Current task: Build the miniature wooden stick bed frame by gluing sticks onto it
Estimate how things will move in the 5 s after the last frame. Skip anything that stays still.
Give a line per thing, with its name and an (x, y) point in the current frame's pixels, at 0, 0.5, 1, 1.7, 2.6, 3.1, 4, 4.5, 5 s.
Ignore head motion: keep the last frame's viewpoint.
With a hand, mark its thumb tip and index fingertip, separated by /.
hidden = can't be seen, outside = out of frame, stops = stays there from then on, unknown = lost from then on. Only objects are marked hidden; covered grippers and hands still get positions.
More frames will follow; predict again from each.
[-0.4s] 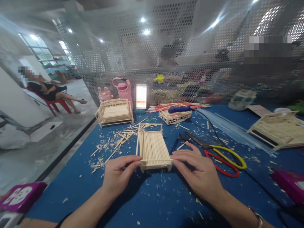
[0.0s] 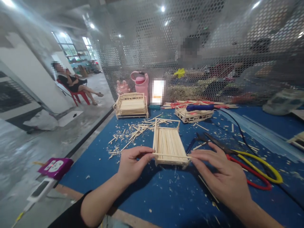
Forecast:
thin wooden stick: (171, 156) (171, 154) (173, 153) (181, 153) (142, 126) (144, 128) (146, 128) (145, 129) (141, 124)
blue hot glue gun: (199, 108) (199, 108) (199, 108) (199, 108) (195, 103) (230, 108) (241, 151) (244, 151) (224, 149)
left hand: (153, 153)/(154, 153) (153, 152)/(154, 154) (154, 154)/(155, 154) (171, 156)/(177, 151) (137, 128)/(140, 132) (141, 129)/(142, 136) (142, 130)/(145, 134) (142, 130)/(145, 135) (137, 131)/(144, 129)
right hand: (193, 159)/(190, 160) (194, 159)/(190, 158) (194, 156)/(190, 158) (193, 155)/(189, 158) (193, 105)/(194, 102) (229, 117)/(223, 124) (250, 166)/(265, 179) (246, 166)/(265, 180) (225, 166)/(217, 165)

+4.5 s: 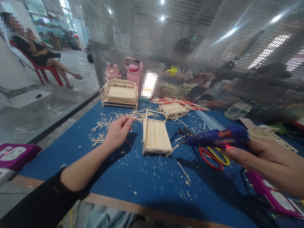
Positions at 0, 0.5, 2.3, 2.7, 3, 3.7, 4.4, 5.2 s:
thin wooden stick: (136, 118) (131, 114) (130, 113) (143, 128) (177, 178) (174, 170) (162, 145) (164, 144)
blue hot glue gun: (219, 138) (206, 136) hidden (180, 104) stops
left hand: (132, 119)/(134, 124) (127, 120)/(133, 118) (125, 119)/(131, 113) (130, 134)/(141, 132) (158, 194)/(177, 186) (160, 183)/(161, 173) (135, 149)/(140, 140) (146, 145)/(153, 141)
right hand: (221, 147)/(228, 159) (207, 148)/(199, 149) unknown

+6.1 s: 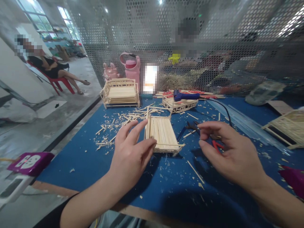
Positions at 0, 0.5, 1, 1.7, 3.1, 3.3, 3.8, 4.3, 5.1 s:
miniature wooden stick bed frame with open rails: (162, 133) (162, 133) (162, 133) (162, 133) (162, 133) (162, 133) (162, 133) (162, 133) (156, 132)
thin wooden stick: (166, 145) (165, 142) (166, 143) (165, 145) (157, 144) (157, 144) (163, 143) (163, 143) (152, 138)
left hand: (151, 142)/(155, 142) (151, 141)/(153, 141) (152, 142)/(155, 142) (132, 144)/(135, 135) (146, 148)/(151, 145) (146, 148)/(151, 145) (135, 148)/(133, 139) (127, 132)/(123, 123) (142, 146)/(145, 151)
right hand: (201, 138)/(195, 130) (181, 145)/(178, 149) (180, 146)/(178, 150) (200, 139)/(210, 149) (167, 143)/(159, 147) (166, 143)/(159, 146) (207, 120)/(208, 118) (201, 138)/(194, 141) (179, 143)/(177, 145)

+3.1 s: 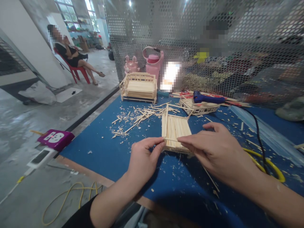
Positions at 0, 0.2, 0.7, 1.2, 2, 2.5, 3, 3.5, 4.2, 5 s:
miniature wooden stick bed frame with open rails: (176, 131) (176, 131) (176, 131) (176, 131) (172, 128) (168, 129) (182, 133) (182, 133) (183, 132) (189, 131)
thin wooden stick: (175, 140) (175, 140) (182, 140) (182, 140) (171, 134) (154, 128) (163, 117) (163, 117) (163, 117) (167, 115)
left hand: (163, 142)/(169, 141) (163, 142)/(168, 141) (152, 141)/(150, 131) (150, 122)/(147, 113) (158, 140)/(160, 145) (152, 129)/(148, 134) (165, 117)/(163, 112) (159, 125)/(167, 99) (154, 107)/(151, 102) (146, 112)/(154, 102)
right hand: (188, 141)/(177, 143) (188, 140)/(177, 143) (243, 123)/(243, 121) (225, 142)/(214, 144) (195, 144)/(191, 146) (203, 146)/(198, 137) (197, 152)/(203, 157) (197, 152)/(202, 158) (200, 154)/(205, 155) (231, 148)/(222, 131)

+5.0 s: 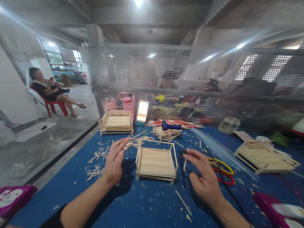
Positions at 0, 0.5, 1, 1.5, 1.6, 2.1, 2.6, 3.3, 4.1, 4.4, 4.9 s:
miniature wooden stick bed frame with open rails: (156, 162) (156, 162) (156, 162) (158, 162) (158, 163) (159, 166) (162, 162) (160, 162) (153, 151) (145, 144) (142, 140)
thin wooden stick: (138, 151) (138, 151) (138, 151) (140, 152) (140, 152) (141, 152) (143, 151) (147, 160) (145, 154) (130, 142) (125, 142)
left hand: (123, 151)/(130, 140) (138, 164)/(138, 152) (139, 167)/(138, 153) (149, 175)/(152, 174) (171, 180)/(171, 172) (174, 179)/(174, 180) (134, 195)/(139, 190) (144, 157)/(142, 155) (142, 155)/(141, 148) (129, 142)/(130, 140) (124, 139)/(124, 137)
right hand: (193, 171)/(182, 158) (182, 173)/(176, 161) (181, 172)/(180, 159) (178, 174)/(175, 174) (173, 175)/(172, 182) (172, 186)/(166, 192) (178, 169)/(174, 168) (178, 157)/(175, 160) (164, 141)/(163, 138) (163, 146)/(163, 141) (143, 156)/(143, 150)

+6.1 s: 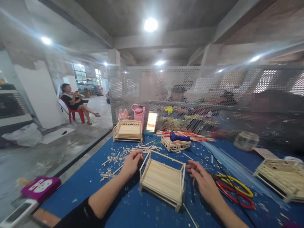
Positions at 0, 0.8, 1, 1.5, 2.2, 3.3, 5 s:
miniature wooden stick bed frame with open rails: (162, 179) (162, 179) (162, 179) (162, 179) (165, 180) (164, 169) (155, 158)
thin wooden stick: (145, 160) (145, 160) (145, 160) (145, 160) (147, 160) (141, 154) (130, 164)
left hand: (144, 153)/(145, 154) (140, 175)/(143, 171) (139, 174)/(143, 172) (132, 163)/(138, 149) (152, 157)/(153, 155) (149, 161)/(151, 159) (148, 153)/(152, 155)
right hand: (190, 166)/(187, 162) (191, 170)/(188, 167) (192, 170)/(188, 167) (191, 170)/(187, 167) (188, 180)/(185, 172) (185, 173)/(185, 166) unknown

